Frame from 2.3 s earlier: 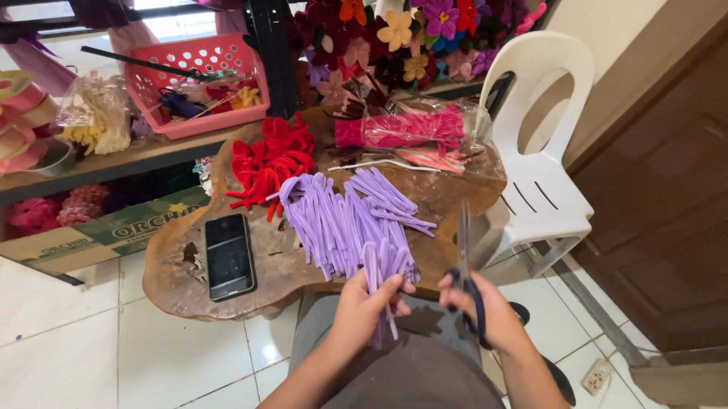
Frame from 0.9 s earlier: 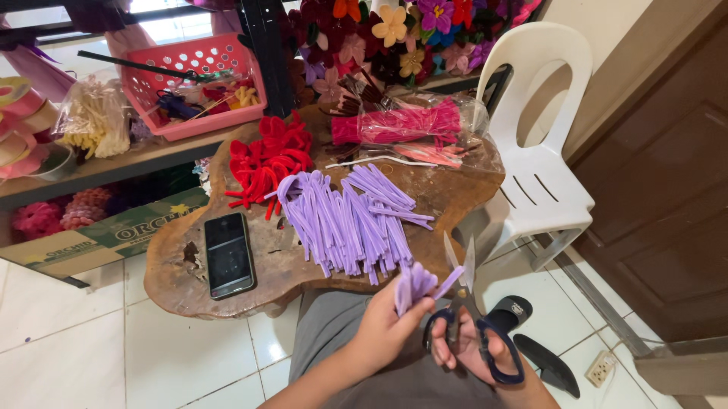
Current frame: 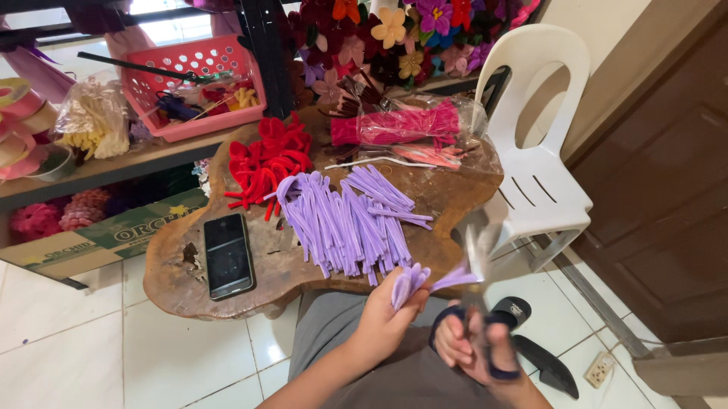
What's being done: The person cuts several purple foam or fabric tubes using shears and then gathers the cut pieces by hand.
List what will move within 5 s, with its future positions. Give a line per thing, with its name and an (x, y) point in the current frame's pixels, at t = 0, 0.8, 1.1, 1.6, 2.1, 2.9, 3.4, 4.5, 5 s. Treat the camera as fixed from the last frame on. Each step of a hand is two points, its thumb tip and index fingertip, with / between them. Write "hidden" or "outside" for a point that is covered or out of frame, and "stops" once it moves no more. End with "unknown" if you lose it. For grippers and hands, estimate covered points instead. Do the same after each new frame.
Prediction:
scissors with dark blue handles: (474, 304) (441, 314) (445, 316) (446, 310) (477, 301) (478, 334) (436, 310) (451, 311) (449, 309)
bunch of purple fuzzy tubes: (414, 286) (387, 278) (390, 282) (411, 291) (425, 302) (396, 265) (413, 274) (405, 272) (430, 298)
left hand: (424, 291)/(419, 297) (398, 273)/(415, 298) (403, 279)/(409, 304) (427, 300)/(418, 335) (431, 308)/(418, 333) (401, 274)/(403, 280) (414, 276)/(413, 265) (413, 281)/(436, 268) (425, 310)/(431, 319)
right hand: (498, 329)/(459, 338) (469, 343)/(431, 358) (477, 345)/(438, 359) (477, 340)/(423, 342) (517, 335)/(466, 347) (509, 361)/(451, 329) (459, 344)/(424, 347) (486, 340)/(440, 352) (485, 347)/(443, 349)

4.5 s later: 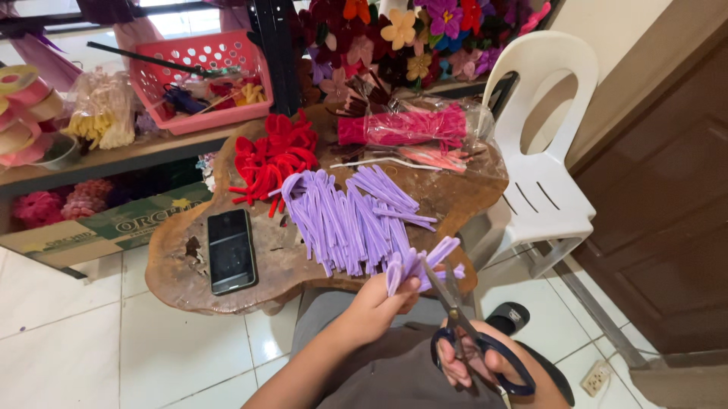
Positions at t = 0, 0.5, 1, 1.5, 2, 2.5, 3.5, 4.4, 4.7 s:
scissors with dark blue handles: (455, 315) (454, 312) (461, 312) (450, 338) (453, 336) (453, 336) (438, 302) (434, 260) (408, 244)
bunch of purple fuzzy tubes: (409, 274) (434, 301) (438, 303) (425, 293) (435, 316) (447, 325) (426, 274) (366, 261) (376, 267)
left hand: (418, 283)/(441, 271) (428, 312)/(434, 322) (432, 311)/(426, 321) (416, 302)/(402, 322) (427, 326)/(427, 336) (433, 337)/(420, 341) (411, 290)/(416, 268) (376, 263)/(382, 278) (390, 274)/(404, 287)
right hand: (490, 344)/(443, 355) (489, 352)/(445, 352) (494, 348)/(457, 356) (488, 375)/(447, 379) (499, 366)/(426, 329) (492, 364)/(440, 360) (461, 345)/(424, 336) (438, 268)/(442, 260) (423, 259)/(429, 249)

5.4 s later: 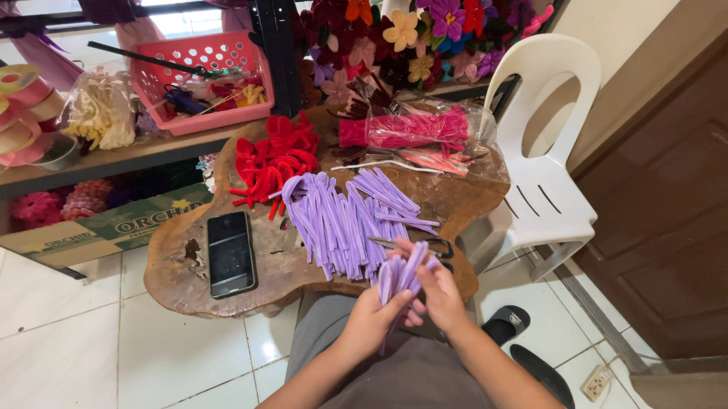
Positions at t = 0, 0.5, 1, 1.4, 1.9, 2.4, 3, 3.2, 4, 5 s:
bunch of purple fuzzy tubes: (399, 281) (411, 291) (408, 286) (414, 283) (419, 284) (422, 298) (436, 287) (438, 288) (477, 274) (425, 182)
left hand: (411, 292)/(419, 297) (415, 297)/(420, 323) (411, 291)/(427, 281) (418, 297)/(429, 309) (416, 294)/(432, 309) (421, 300)/(430, 334) (423, 306)/(419, 290) (411, 287)/(411, 307) (436, 319)/(429, 301) (417, 314)/(415, 298)
right hand: (419, 266)/(398, 242) (442, 252)/(414, 245) (475, 245)/(453, 251) (417, 278)/(426, 284) (426, 282)/(421, 266) (441, 277)/(425, 280) (419, 291)/(421, 281) (433, 282)/(431, 276) (486, 258)/(468, 264) (430, 196)/(431, 176)

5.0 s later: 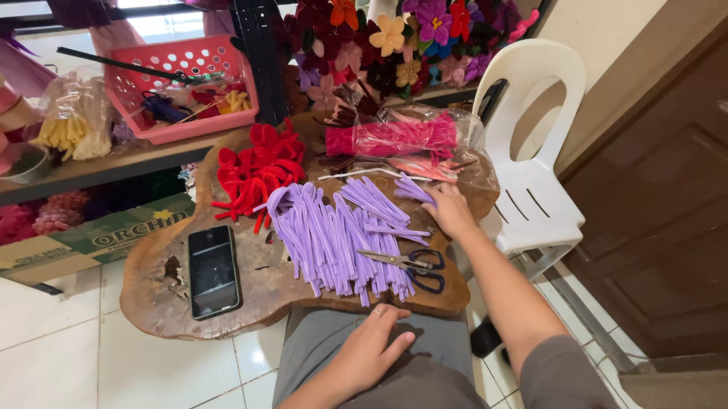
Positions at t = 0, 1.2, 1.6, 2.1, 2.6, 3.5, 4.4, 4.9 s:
scissors with dark blue handles: (404, 262) (404, 262) (404, 262) (404, 262) (404, 262) (404, 269) (444, 344) (450, 326)
bunch of purple fuzzy tubes: (416, 192) (424, 205) stops
bunch of purple fuzzy tubes: (375, 201) (355, 192) (367, 139) (409, 313) (419, 339) (390, 330) (396, 318) (417, 340)
left hand: (412, 335)/(409, 316) (405, 342)/(402, 323) (402, 338)/(401, 320) (423, 329)/(412, 287) (430, 335)/(431, 327) (403, 322)/(413, 325) (407, 315)/(403, 320) (414, 335)/(409, 337)
right hand: (422, 206)/(422, 185) (354, 203)/(363, 191) (369, 120)/(357, 131) (401, 297)/(377, 276) (442, 302)/(411, 275) (416, 291)/(418, 268) outside/(428, 377) (508, 399)/(431, 338)

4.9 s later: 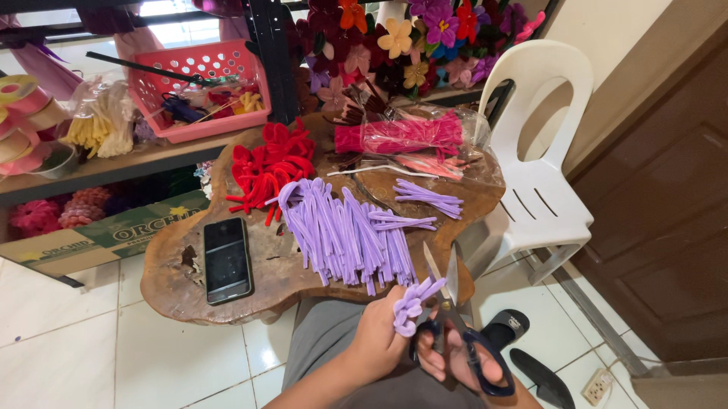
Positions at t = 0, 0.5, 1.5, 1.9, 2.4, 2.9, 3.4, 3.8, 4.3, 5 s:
scissors with dark blue handles: (448, 307) (454, 319) (516, 327) (430, 322) (442, 313) (513, 329) (430, 334) (432, 333) (441, 325) (445, 327)
bunch of purple fuzzy tubes: (412, 307) (415, 337) (403, 307) (385, 275) (416, 315) (390, 275) (401, 285) (403, 286) (422, 309) (424, 315)
left hand: (412, 312)/(408, 315) (425, 333)/(428, 317) (398, 317)/(408, 308) (396, 287)/(397, 301) (426, 324)/(425, 299) (399, 294)/(404, 278) (405, 300)/(417, 266) (407, 303)/(411, 299) (413, 323)/(416, 313) (424, 320)/(413, 316)
right hand: (501, 372)/(430, 317) (509, 402)/(436, 329) (537, 361)/(492, 355) (459, 354)/(420, 358) (468, 347)/(430, 345) (515, 344)/(487, 341) (456, 375)/(422, 373) (459, 374)/(425, 371) (473, 373)/(431, 358) (477, 367)/(427, 352)

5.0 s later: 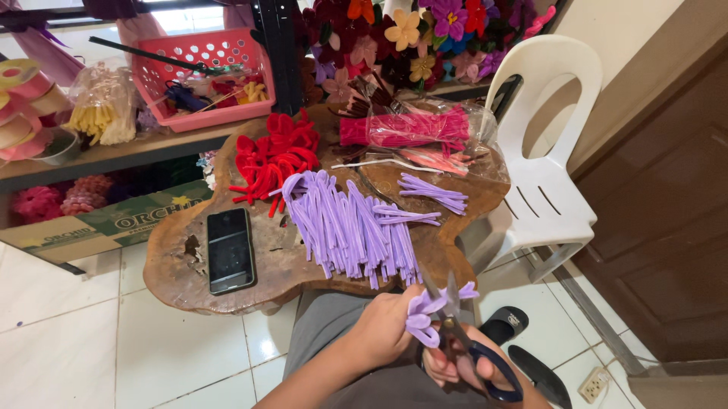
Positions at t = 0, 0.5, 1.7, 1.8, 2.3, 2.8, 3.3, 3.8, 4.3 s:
scissors with dark blue handles: (449, 324) (464, 342) (435, 321) (489, 332) (430, 322) (438, 322) (526, 355) (436, 322) (438, 330)
bunch of purple fuzzy tubes: (428, 311) (399, 256) (426, 280) (412, 272) (406, 260) (435, 297) (416, 287) (390, 281) (407, 293)
left hand: (427, 316)/(416, 311) (403, 273)/(406, 252) (409, 299)/(418, 260) (399, 302)/(408, 268) (415, 277)/(421, 242) (423, 305)/(430, 282) (414, 295)/(427, 271) (401, 292)/(422, 275) (410, 302)/(439, 290)
right hand: (482, 364)/(431, 348) (475, 350)/(448, 339) (460, 366)/(437, 349) (487, 374)/(465, 354) (457, 365)/(429, 362) (465, 364)/(427, 351) (546, 395)/(495, 379) (458, 361)/(424, 359) (465, 369)/(431, 370)

